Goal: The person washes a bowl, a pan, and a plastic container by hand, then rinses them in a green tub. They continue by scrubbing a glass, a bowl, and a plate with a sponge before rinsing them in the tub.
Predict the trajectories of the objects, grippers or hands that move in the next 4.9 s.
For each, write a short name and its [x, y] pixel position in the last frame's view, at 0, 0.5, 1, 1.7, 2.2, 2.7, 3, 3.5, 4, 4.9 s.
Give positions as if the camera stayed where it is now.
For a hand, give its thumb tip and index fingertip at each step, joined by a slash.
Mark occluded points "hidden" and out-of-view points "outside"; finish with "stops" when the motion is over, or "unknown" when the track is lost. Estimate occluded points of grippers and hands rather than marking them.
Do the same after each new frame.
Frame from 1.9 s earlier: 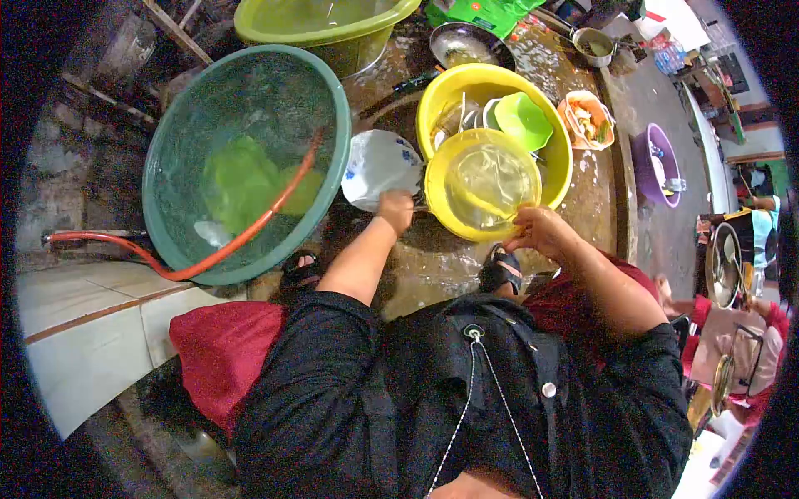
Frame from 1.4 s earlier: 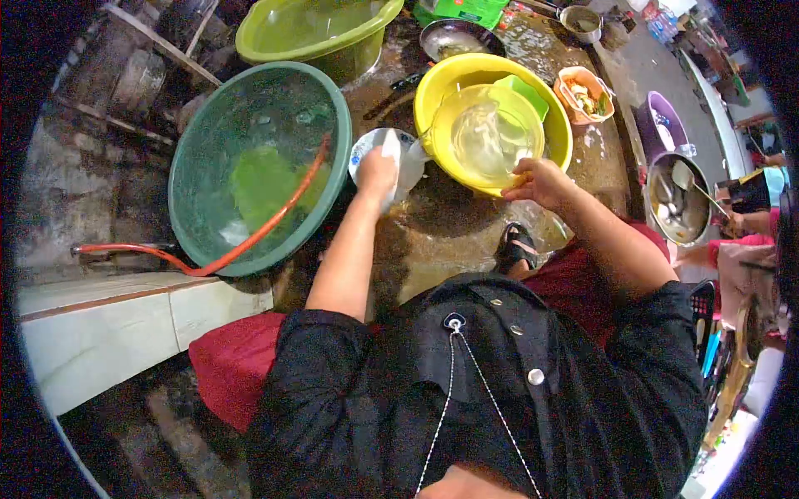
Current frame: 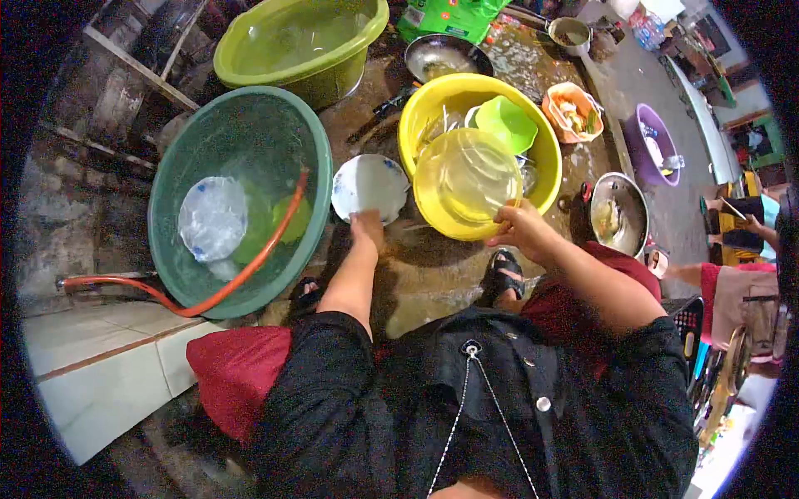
translucent yellow plastic container: [468, 182] [465, 175] [539, 165] [399, 117] [239, 183] [272, 127] [407, 100] [542, 148] [665, 207] [677, 221]
white bowl with blue flowers: [370, 190] [376, 200] [381, 210] [235, 204] [238, 228] stops
left hand: [376, 221]/[373, 214] [396, 223]/[397, 220] [370, 187]/[373, 185] [256, 194]/[254, 196] [268, 229]/[267, 231] [290, 188]/[291, 188] [339, 184]/[313, 176] [339, 185]/[317, 185] [338, 183]/[315, 183] [345, 181]/[321, 181]
right hand: [500, 213]/[498, 206] [496, 208]/[492, 196] [551, 192]/[554, 184] [464, 150]/[485, 100] [286, 178]/[285, 149] [292, 159]/[286, 155] [403, 149]/[395, 134] [539, 168]/[533, 167] [663, 229]/[659, 230] [673, 243]/[672, 244]

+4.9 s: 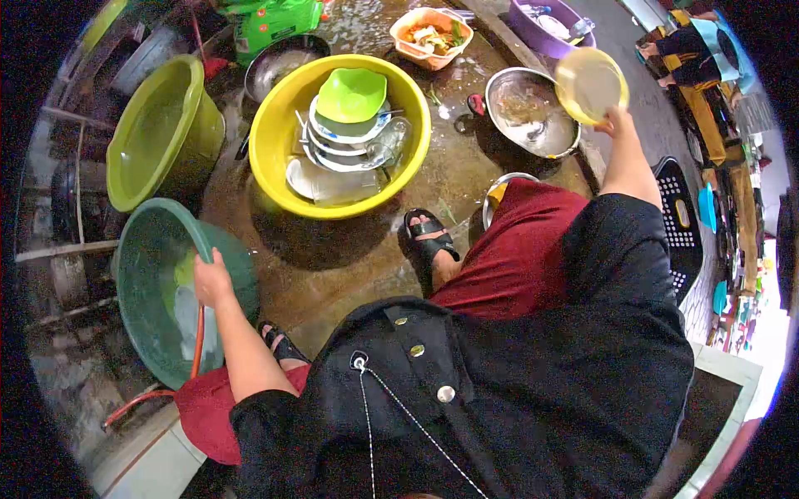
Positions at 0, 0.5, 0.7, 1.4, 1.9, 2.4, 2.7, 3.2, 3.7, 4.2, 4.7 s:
translucent yellow plastic container: [591, 86] [202, 161] [161, 239] [143, 313] stops
right hand: [603, 112]/[604, 113] [237, 173]/[237, 162] [186, 249]/[187, 235] [435, 217]/[416, 209] [398, 216]/[390, 210] [448, 110]/[445, 107] [437, 103]/[436, 97] [448, 65]/[450, 62] [443, 198]/[442, 197] [436, 206]/[438, 203] [490, 104]/[491, 89]

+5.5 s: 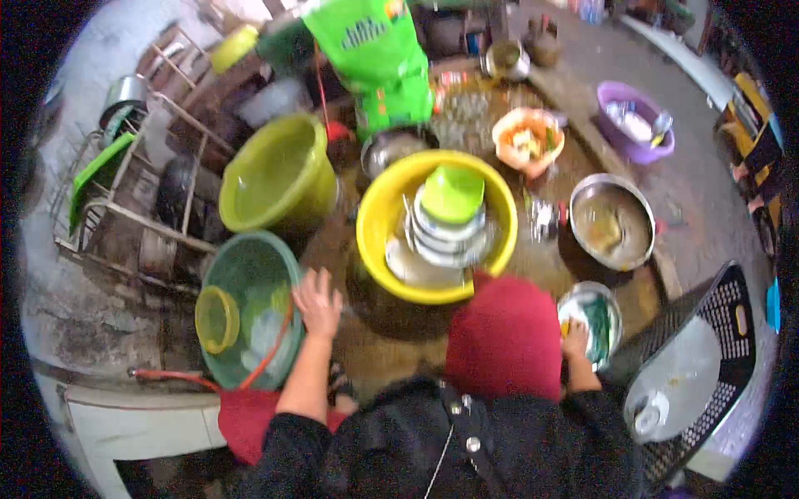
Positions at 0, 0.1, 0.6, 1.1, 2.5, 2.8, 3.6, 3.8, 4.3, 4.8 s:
tall frosted tumbler: [431, 274] [431, 274] [431, 274] [403, 253] [393, 251] [404, 251] [387, 242] [376, 262] [363, 257] [364, 257]
yellow sponge: [566, 329] [569, 325] hidden hidden [370, 225] [387, 208] hidden hidden hidden hidden
left hand: [340, 293]/[327, 275] [376, 288]/[364, 273] [426, 267]/[410, 267] [387, 236]/[383, 236] [364, 234]/[387, 222] [373, 229]/[405, 220] [366, 228]/[383, 231] [348, 237]/[369, 237] [336, 243]/[362, 234] [337, 237]/[361, 230]
right hand: [560, 337]/[573, 317] [562, 331]/[574, 317] [567, 337]/[579, 326] [575, 329]/[585, 323] [373, 243]/[370, 223] [382, 221]/[384, 203] [372, 273]/[366, 260] [371, 302]/[365, 294] [358, 265]/[350, 254] [350, 267]/[343, 252]

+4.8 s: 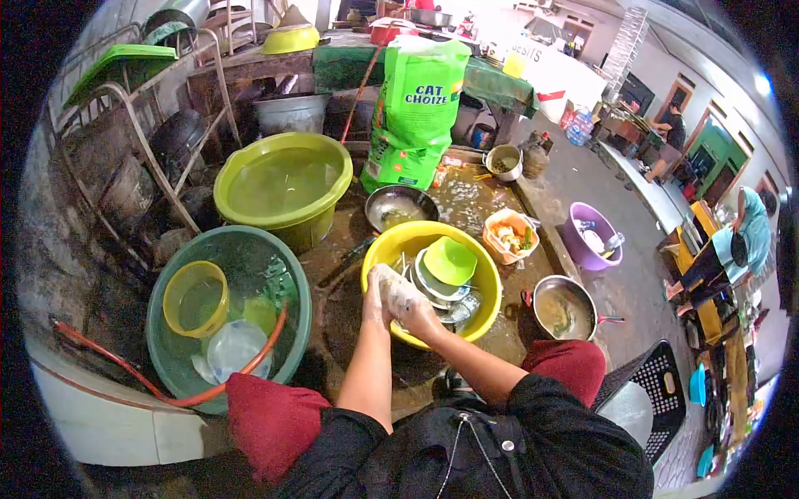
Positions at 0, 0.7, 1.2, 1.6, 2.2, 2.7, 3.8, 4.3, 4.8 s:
tall frosted tumbler: [396, 293] [395, 298] [411, 307] [403, 342] [331, 335] stops
clear glass mug: [461, 308] [461, 308] [461, 308] [461, 308] [462, 305] [474, 300] [418, 296] [420, 290] [433, 304]
yellow sponge: hidden hidden hidden [436, 311] [470, 295] hidden hidden hidden [438, 256]
left hand: [376, 267]/[394, 268] [372, 275]/[385, 278] [397, 296]/[405, 298] [426, 329]/[421, 299] [346, 338]/[322, 321] [397, 320]/[379, 294] [408, 294]/[415, 290] stops
right hand: [394, 297]/[390, 282] [400, 308]/[394, 296] [431, 293]/[426, 295] [451, 286]/[437, 295] [467, 305]/[469, 291] [479, 292]/[488, 290] [409, 306]/[406, 294] [438, 279]/[436, 272] [438, 260]/[437, 252]

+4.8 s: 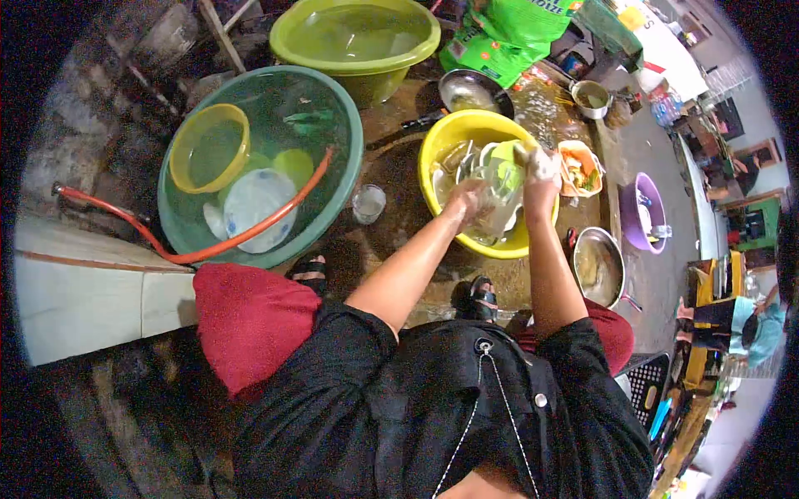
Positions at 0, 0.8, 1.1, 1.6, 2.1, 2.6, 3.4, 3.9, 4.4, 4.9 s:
clear glass mug: [494, 203] [435, 166] [443, 173] [450, 177] [447, 179] [450, 207] [359, 264] [348, 252] [349, 240] [349, 240]
yellow sponge: [524, 155] [445, 190] [444, 174] [453, 173] [457, 182] [467, 181] [516, 185] [510, 173] [540, 189] [439, 219]
lime green plastic bowl: [506, 163] [506, 163] [506, 163] [506, 163] [506, 163] [506, 163] [518, 164] [508, 168] [504, 175] [445, 195]
left hand: [477, 178]/[486, 182] [409, 134]/[439, 140] [426, 140]/[441, 141] [434, 146]/[454, 146] [450, 149]/[457, 152] [460, 175]/[472, 178] [356, 234]/[373, 247] [345, 242]/[355, 239] [421, 236]/[430, 255] [425, 184]/[437, 191]
right hand: [524, 159]/[525, 150] [447, 219]/[445, 203] [449, 203]/[444, 188] [460, 196]/[453, 185] [460, 202]/[472, 183] [463, 200]/[474, 179] [508, 190]/[516, 177] [508, 176]/[515, 173] [524, 185]/[524, 177] [434, 228]/[436, 213]

